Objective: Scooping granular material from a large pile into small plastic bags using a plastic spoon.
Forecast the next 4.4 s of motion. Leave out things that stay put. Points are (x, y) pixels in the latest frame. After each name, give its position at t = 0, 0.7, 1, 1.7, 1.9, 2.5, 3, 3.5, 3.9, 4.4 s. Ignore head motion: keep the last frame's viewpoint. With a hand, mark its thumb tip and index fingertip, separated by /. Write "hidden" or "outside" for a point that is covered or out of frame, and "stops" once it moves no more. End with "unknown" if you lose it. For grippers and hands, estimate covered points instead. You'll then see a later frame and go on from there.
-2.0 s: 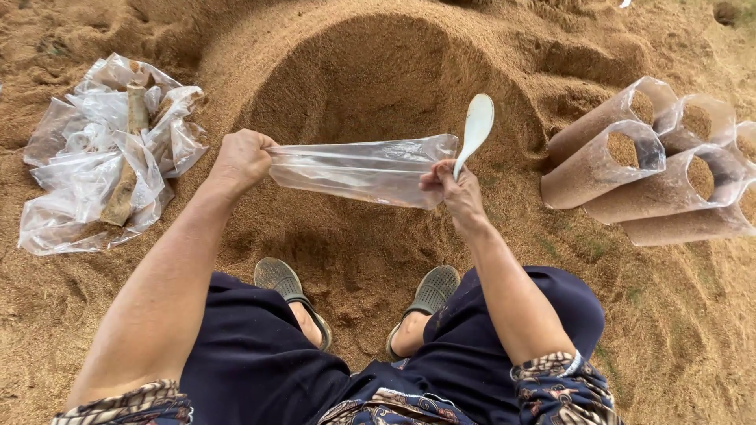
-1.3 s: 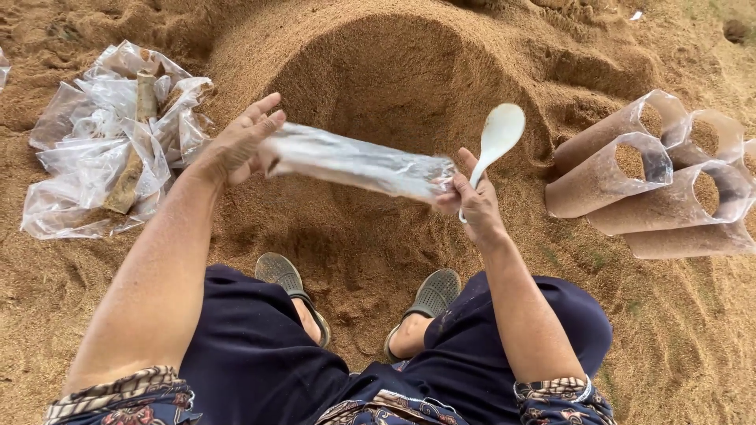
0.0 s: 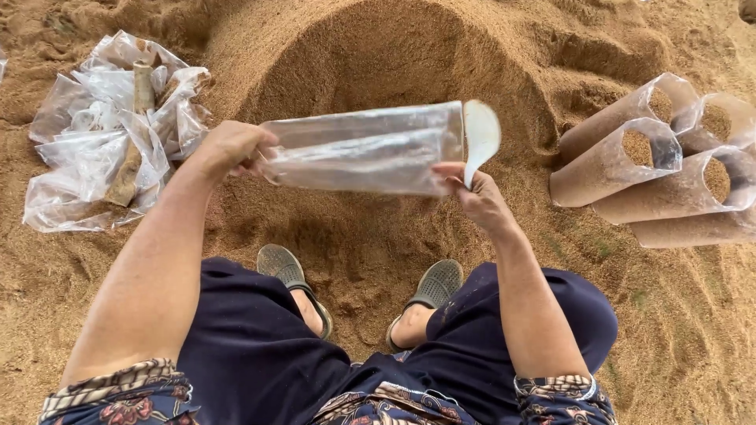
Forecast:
clear plastic bag: (364, 150) (362, 146) (360, 174) (351, 148) (357, 151) (342, 135) (350, 142) (365, 161) (393, 177) (412, 200)
white plastic spoon: (480, 141) (501, 155) (496, 151) (501, 141) (513, 140) (460, 175) (410, 182) (383, 183) (353, 171) (358, 147)
left hand: (267, 141)/(273, 147) (293, 139)/(291, 81) (271, 131)/(290, 114) (280, 119)/(270, 113) (270, 118)/(268, 116) (237, 110)/(253, 104) (260, 116)/(265, 83) (275, 125)/(281, 95) (294, 134)/(313, 93) (313, 167)/(331, 102)
right hand: (451, 178)/(438, 163) (458, 174)/(458, 163) (450, 179)/(451, 168) (454, 169)/(447, 155) (454, 170)/(449, 166) (471, 196)/(471, 216) (437, 200)/(433, 204) (464, 179)/(427, 183) (457, 179)/(401, 154) (456, 175)/(395, 154)

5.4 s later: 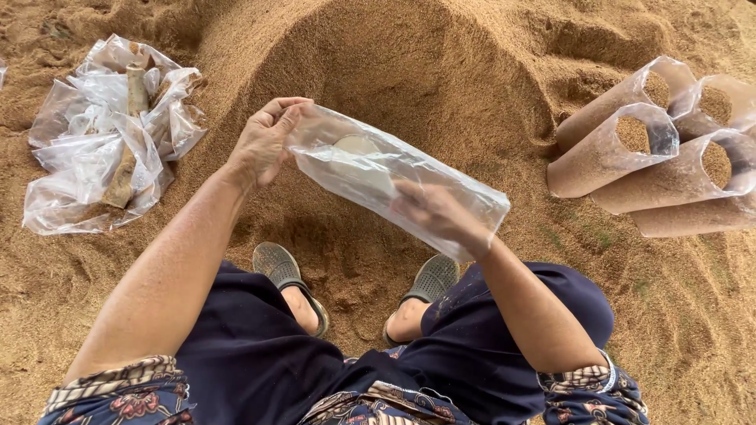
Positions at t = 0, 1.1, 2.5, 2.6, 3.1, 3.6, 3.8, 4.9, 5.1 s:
clear plastic bag: (396, 179) (415, 211) (376, 214) (369, 205) (343, 182) (307, 159) (299, 165) (303, 169) (303, 170)
white plastic spoon: (369, 165) (375, 193) (387, 224) (379, 214) (408, 160) (434, 197) (436, 177) (373, 163) (360, 137)
left hand: (296, 103)/(308, 102) (344, 142)/(333, 145) (355, 219)/(356, 200) (349, 210)/(350, 196) (316, 173)/(330, 157) (283, 145)/(297, 124) (270, 157)/(288, 130) (289, 173)/(294, 152) (293, 176)/(299, 155)
right hand: (397, 204)/(385, 190) (424, 202)/(408, 189) (404, 213)/(402, 218) (404, 207)/(400, 211) (444, 167)/(444, 147) (460, 189)/(462, 187) (464, 174)/(461, 173) (386, 170)/(381, 163) (380, 149)/(373, 136)

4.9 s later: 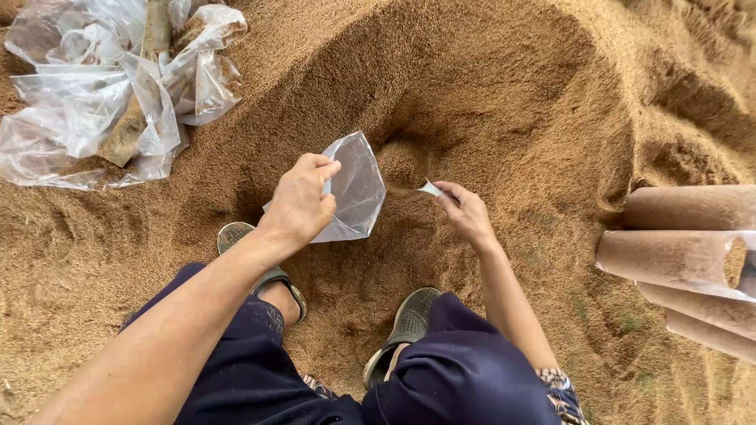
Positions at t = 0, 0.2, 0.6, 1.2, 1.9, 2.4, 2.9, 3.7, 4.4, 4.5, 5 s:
clear plastic bag: (346, 192) (345, 190) (355, 199) (349, 192) (363, 186) (362, 182) (354, 176) (371, 187) (371, 183) (372, 181) (382, 182)
white plastic spoon: (425, 185) (428, 171) (387, 164) (376, 238) (444, 158) (437, 142) (389, 238) (443, 161) (445, 267) (453, 241) (480, 195)
left hand: (328, 195)/(339, 166) (331, 195)/(344, 167) (336, 193)/(343, 169) (316, 206)/(319, 170) (339, 200)/(342, 165) (331, 183)/(334, 151) (325, 184)/(323, 146) (355, 188)/(359, 153) (341, 194)/(342, 154) (340, 193)/(342, 152) (354, 200)/(361, 163)
right hand: (438, 201)/(434, 186) (449, 196)/(444, 175) (435, 194)/(423, 185) (403, 245)/(400, 238) (457, 177)/(455, 162) (464, 185)/(462, 175) (416, 252)/(411, 242) (465, 191)/(463, 177) (476, 273)/(470, 270) (484, 250)/(479, 248) (498, 207)/(495, 198)

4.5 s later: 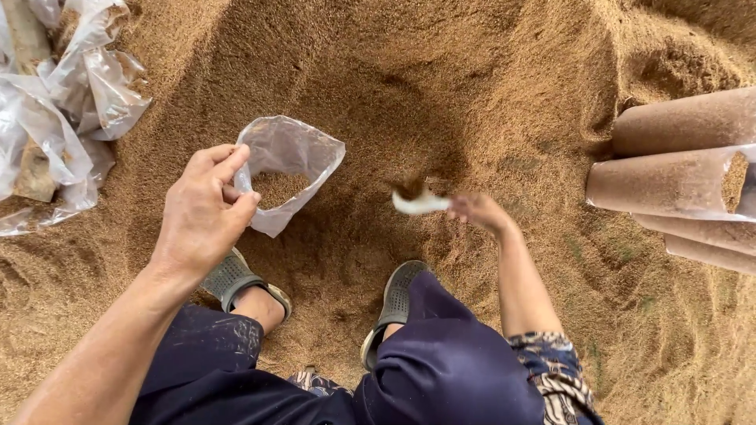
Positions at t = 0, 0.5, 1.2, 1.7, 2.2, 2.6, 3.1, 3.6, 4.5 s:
clear plastic bag: (287, 172) (296, 172) (377, 193) (393, 201) (400, 196) (402, 192) (387, 206) (374, 211) (371, 214)
white plastic spoon: (421, 203) (433, 152) (417, 167) (500, 204) (455, 177) (472, 178) (446, 191) (525, 329) (485, 288)
left hand: (251, 196)/(242, 147) (268, 200)/(265, 155) (345, 218)/(334, 173) (365, 237)/(351, 190) (374, 234)/(363, 188) (376, 225)/(366, 180) (364, 232)/(350, 187) (343, 239)/(328, 198) (340, 239)/(323, 201)
right hand: (453, 207)/(449, 206) (454, 162)/(451, 151) (450, 192)/(453, 185) (478, 228)/(484, 221) (454, 182)/(454, 167) (472, 209)/(467, 187) (462, 246)/(464, 222) (505, 331)/(505, 323) (502, 284)/(507, 284)

